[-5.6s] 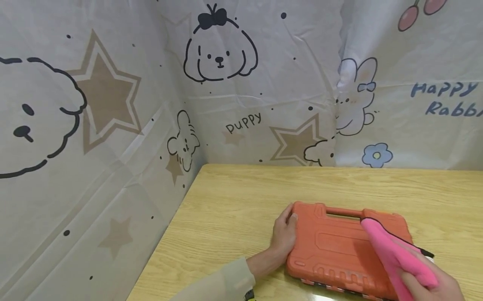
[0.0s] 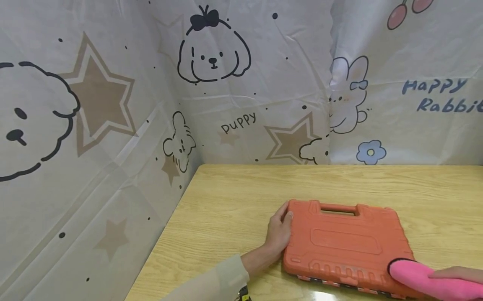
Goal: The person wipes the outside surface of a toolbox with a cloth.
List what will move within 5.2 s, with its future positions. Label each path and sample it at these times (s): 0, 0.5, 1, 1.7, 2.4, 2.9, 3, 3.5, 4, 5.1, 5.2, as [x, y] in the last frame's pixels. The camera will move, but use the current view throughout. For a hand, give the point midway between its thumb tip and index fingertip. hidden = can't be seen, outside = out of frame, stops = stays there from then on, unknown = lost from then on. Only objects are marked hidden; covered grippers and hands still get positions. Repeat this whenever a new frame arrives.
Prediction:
pink cloth with black trim: hidden hidden [434, 244] [414, 240] [396, 244] [392, 244] [389, 244] [364, 232] [337, 217] [287, 188] [287, 188]
left hand: [283, 204] [283, 203] [283, 203] [321, 206] [356, 219] [353, 221] [351, 221] [338, 215] [317, 203] [268, 178] [267, 178]

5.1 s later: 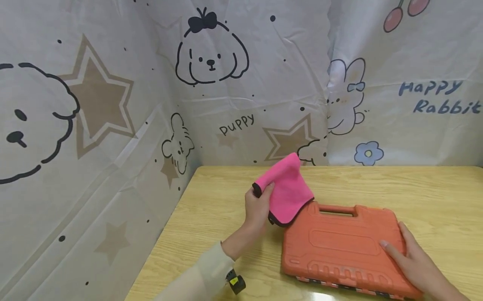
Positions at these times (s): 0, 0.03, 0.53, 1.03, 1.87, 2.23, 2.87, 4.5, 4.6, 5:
pink cloth with black trim: [285, 190] [286, 190] [274, 184] [271, 189] [292, 195] [291, 197] [288, 203] [284, 228] stops
left hand: [267, 180] [266, 179] [256, 175] [261, 183] [282, 199] [281, 202] [279, 207] [278, 224] stops

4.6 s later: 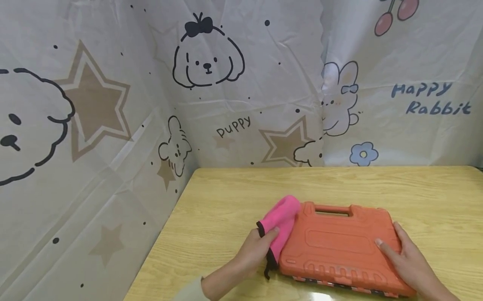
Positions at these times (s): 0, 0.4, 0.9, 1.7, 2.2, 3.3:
pink cloth with black trim: [279, 227] [278, 228] [277, 224] [281, 210] [313, 219] [351, 232]
left hand: [274, 225] [274, 226] [272, 218] [274, 204] [299, 209] [330, 217]
right hand: [376, 223] [376, 223] [376, 223] [376, 218] [349, 211] [346, 226]

